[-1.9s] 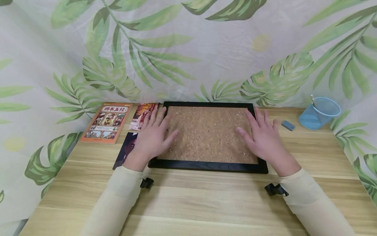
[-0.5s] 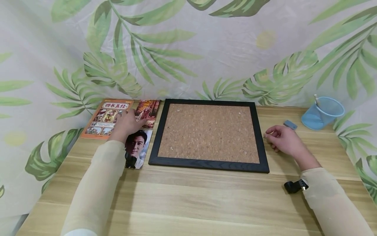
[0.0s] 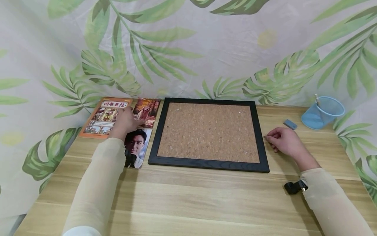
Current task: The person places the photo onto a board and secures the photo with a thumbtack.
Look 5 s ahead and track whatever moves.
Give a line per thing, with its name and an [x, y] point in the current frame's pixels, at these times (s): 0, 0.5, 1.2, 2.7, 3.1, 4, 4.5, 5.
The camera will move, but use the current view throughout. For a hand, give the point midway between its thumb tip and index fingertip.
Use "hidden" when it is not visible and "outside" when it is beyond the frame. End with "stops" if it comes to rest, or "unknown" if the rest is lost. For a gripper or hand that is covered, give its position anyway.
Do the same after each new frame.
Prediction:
golden retriever photo: [145, 113] [142, 112] [146, 116] [186, 126] [189, 127] stops
small metal thumbtack: [265, 136] [264, 136] [265, 135] [254, 131] [245, 128] [201, 117] [193, 114] [192, 113]
left hand: [132, 113] [127, 108] [132, 114] [174, 126] [177, 128] stops
right hand: [258, 137] [257, 136] [256, 137] [246, 132] [236, 130] [195, 118] [186, 113] [185, 112]

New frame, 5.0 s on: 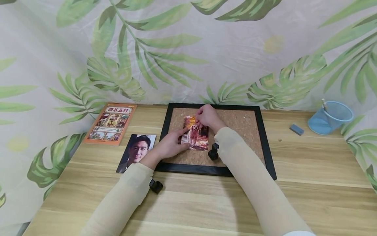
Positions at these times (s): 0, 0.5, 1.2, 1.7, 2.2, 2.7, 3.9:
left hand: [183, 135] [182, 135] [183, 135] [183, 135] [179, 135] [157, 133] [128, 146]
right hand: [189, 117] [190, 118] [191, 118] [191, 119] [195, 117] [208, 122] [274, 137]

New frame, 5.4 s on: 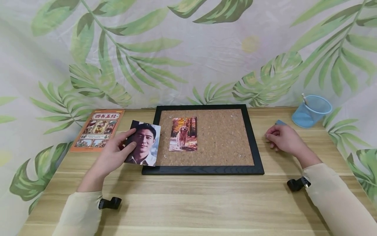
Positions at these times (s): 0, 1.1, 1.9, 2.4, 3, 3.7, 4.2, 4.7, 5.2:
portrait photo of a man: [142, 144] [201, 134] [215, 134] stops
small metal thumbtack: [266, 136] [261, 137] [256, 136] [244, 131] [222, 120] [215, 118] stops
left hand: [130, 135] [186, 131] [202, 132] [204, 133] stops
right hand: [258, 136] [254, 138] [248, 138] [235, 131] [215, 122] [208, 118] stops

